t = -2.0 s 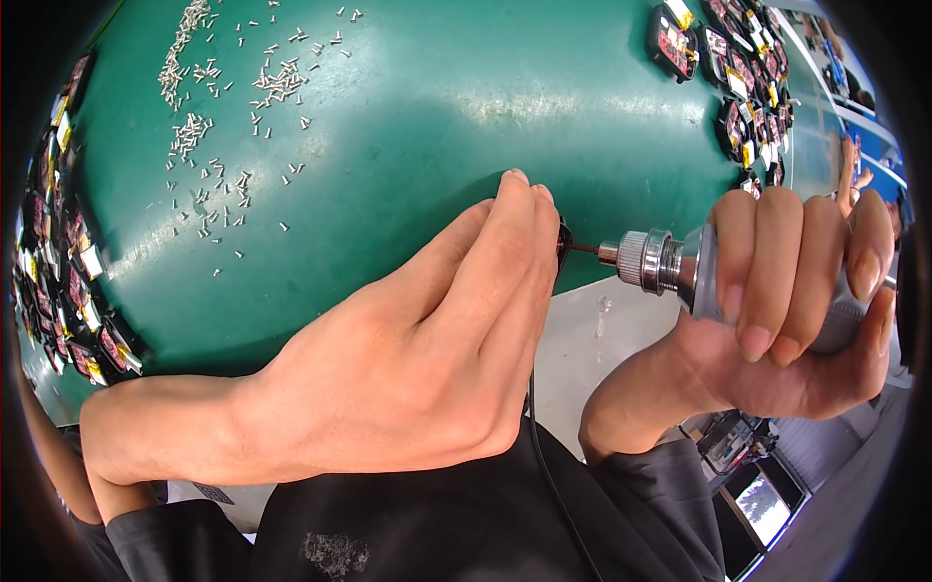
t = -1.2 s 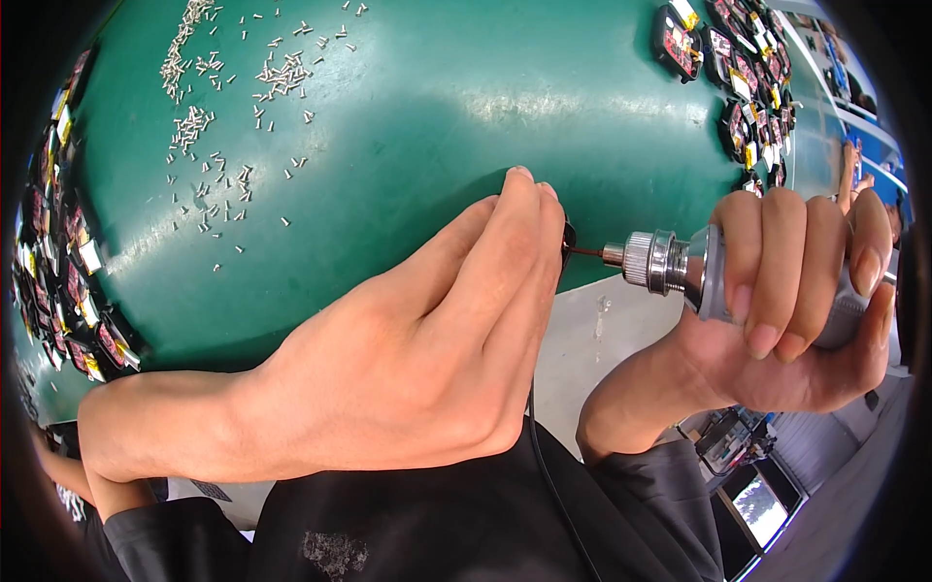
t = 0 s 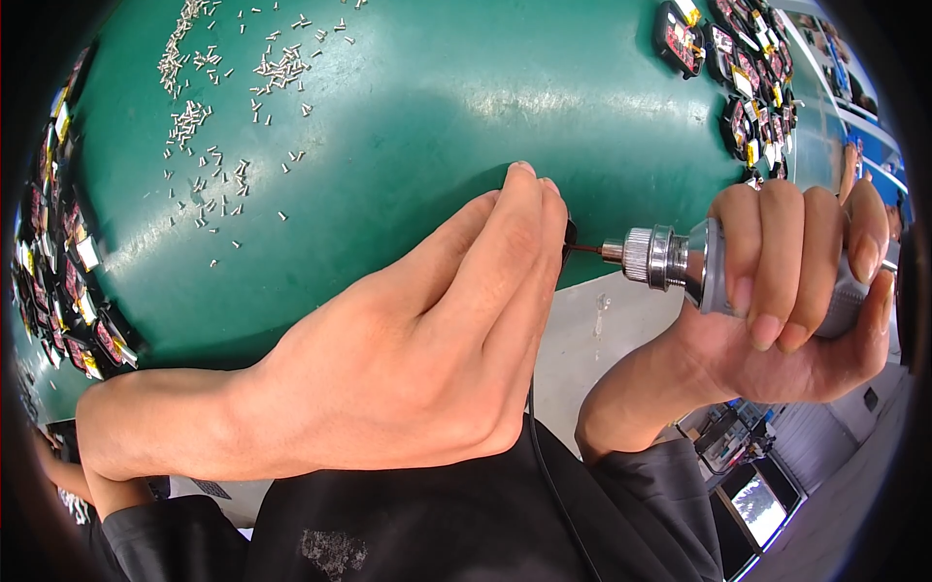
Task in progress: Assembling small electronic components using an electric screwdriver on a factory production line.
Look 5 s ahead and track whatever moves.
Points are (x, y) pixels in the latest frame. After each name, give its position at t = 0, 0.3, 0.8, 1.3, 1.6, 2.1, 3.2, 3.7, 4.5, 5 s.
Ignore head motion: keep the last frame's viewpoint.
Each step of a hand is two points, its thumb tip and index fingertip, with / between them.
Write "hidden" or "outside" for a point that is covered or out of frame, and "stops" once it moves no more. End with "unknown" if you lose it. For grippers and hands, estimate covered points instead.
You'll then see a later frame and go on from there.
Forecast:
grey electric screwdriver: (760, 271) (760, 270) (760, 269) (760, 268) (764, 263) (758, 262) (751, 271) (821, 345) (740, 201) (748, 208)
small black electronic module: (568, 239) (569, 239) (568, 239) (566, 238) (568, 237) (561, 235) (565, 240) (129, 272) (31, 301) hidden
left hand: (485, 264)/(507, 229) (486, 262)/(505, 231) (485, 263)/(505, 234) (484, 263)/(505, 233) (487, 262)/(507, 232) (482, 261)/(503, 232) (480, 266)/(502, 238) (492, 305)/(533, 222) unknown

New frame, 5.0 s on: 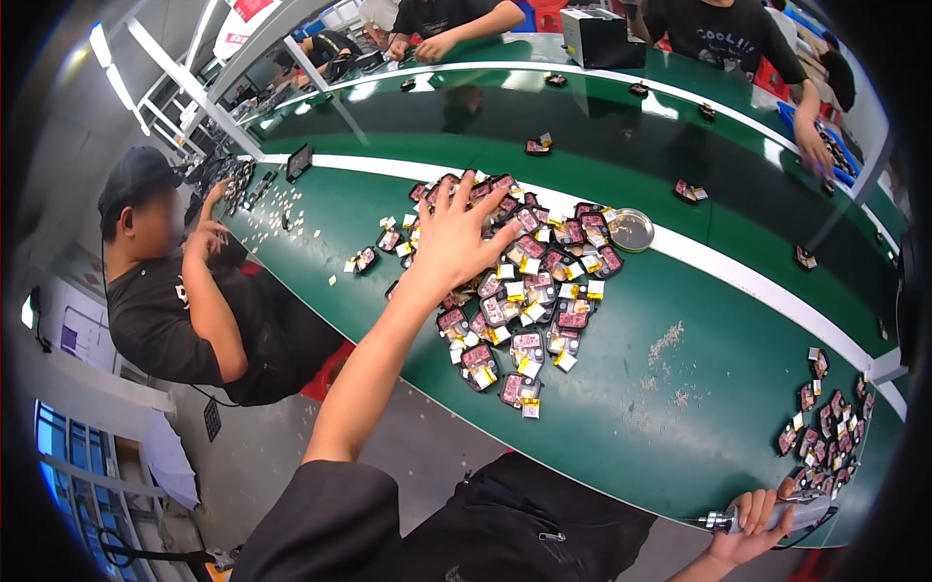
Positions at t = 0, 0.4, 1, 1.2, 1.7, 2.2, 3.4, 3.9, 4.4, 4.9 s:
pile of black and pink modules: (507, 269) (495, 270) (480, 273) (491, 272) (480, 272) (489, 267) stops
left hand: (510, 230)/(498, 190) (453, 241)/(452, 216) (427, 268)/(431, 235) (507, 346)/(521, 288) (491, 366)/(494, 306) (497, 256)/(502, 201) (714, 261)/(743, 257) (758, 380)/(790, 365) (662, 313)/(677, 311) (665, 383)/(673, 379)
right hand: (792, 498)/(787, 489) (794, 501)/(789, 492) (795, 500)/(791, 490) (797, 502)/(790, 494) (800, 504)/(794, 495) (796, 510)/(790, 500) (782, 517)/(776, 502) (788, 518)/(781, 507) stops

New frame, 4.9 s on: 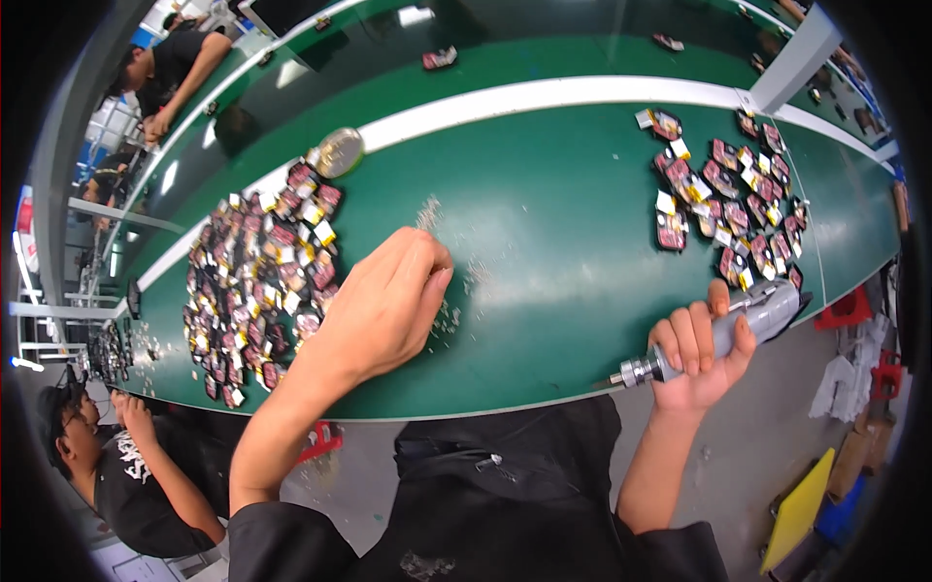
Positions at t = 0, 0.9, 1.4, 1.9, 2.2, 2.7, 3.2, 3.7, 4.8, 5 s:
grey electric screwdriver: (724, 332) (716, 391) (712, 375) (724, 342) (718, 346) (708, 383) (668, 407) (662, 399) (717, 353) (716, 352)
small black electronic module: (668, 42) (668, 42) (668, 42) (668, 42) (652, 138) (575, 346) (575, 341) (593, 361) (610, 391) (615, 391)
tiny silver screw: hidden (528, 411) (551, 384) (579, 356) (574, 371) (561, 434) (539, 446) hidden hidden hidden
left hand: (441, 275)/(441, 266) (521, 408)/(544, 414) (545, 381)/(540, 382) (391, 103)/(363, 90) (394, 79)/(377, 69) (564, 346)/(615, 307) (566, 349)/(596, 324) (575, 373)/(593, 345) (564, 383)/(583, 360) (561, 390)/(584, 363)
right hand: (748, 318)/(726, 309) (782, 374)/(764, 363) (775, 360)/(749, 353) (746, 318)/(725, 318) (726, 328)/(704, 331) (720, 363)/(699, 368) (668, 402)/(644, 403) (652, 390)/(622, 392) (768, 344)/(739, 330) (760, 343)/(736, 338)

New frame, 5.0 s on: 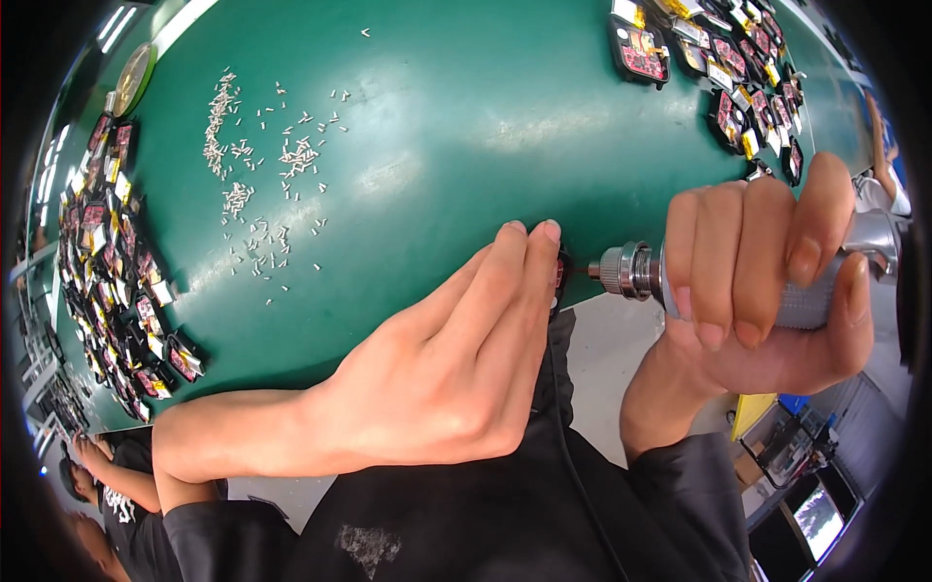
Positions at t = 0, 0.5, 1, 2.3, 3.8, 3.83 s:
grey electric screwdriver: (772, 279) (821, 307) (724, 186) (770, 309) (771, 243) (771, 243)
tiny silver screw: hidden hidden hidden (393, 309) (531, 213) (530, 213)
left hand: (477, 315)/(508, 270) (478, 339)/(499, 271) (87, 310)/(60, 290) (375, 326)/(361, 308) unknown
right hand: (855, 289)/(811, 261) (783, 288)/(753, 256) (736, 143)/(726, 145) (848, 270)/(834, 248) (787, 208)/(783, 201) (785, 201)/(782, 193)

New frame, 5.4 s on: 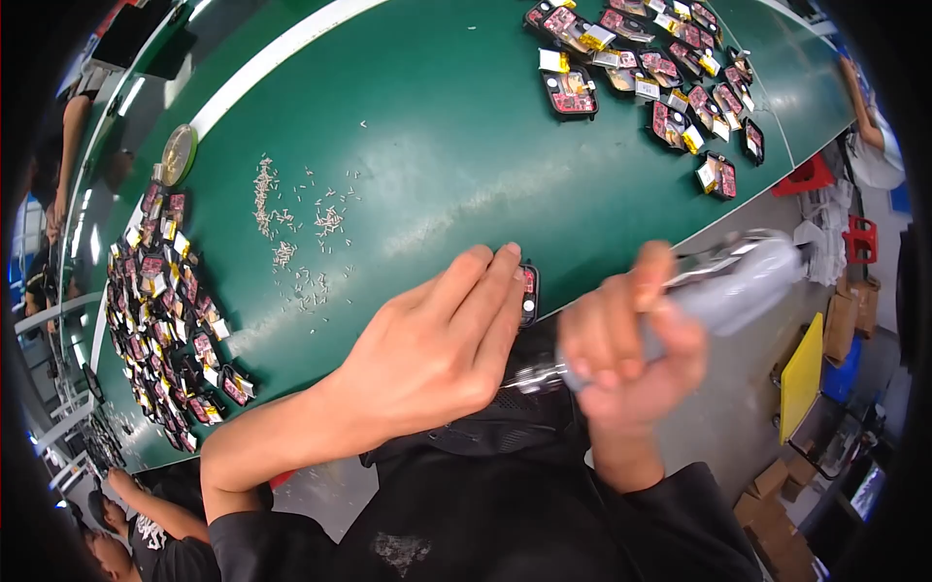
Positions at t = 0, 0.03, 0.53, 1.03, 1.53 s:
grey electric screwdriver: (684, 313) (704, 311) (724, 249) (707, 256) (750, 248)
small black electronic module: (526, 292) (525, 295) (527, 297) (528, 295) (312, 300)
tiny silver screw: (501, 381) (501, 385) (531, 279) hidden hidden
left hand: (479, 314)/(508, 270) (477, 316)/(507, 271) (471, 332)/(505, 279) (482, 324)/(506, 283) (327, 332)/(303, 268)
right hand: (669, 303)/(655, 298) (697, 301)/(680, 296) (759, 213)/(724, 202) (689, 227)/(673, 236) (794, 252)/(777, 222)

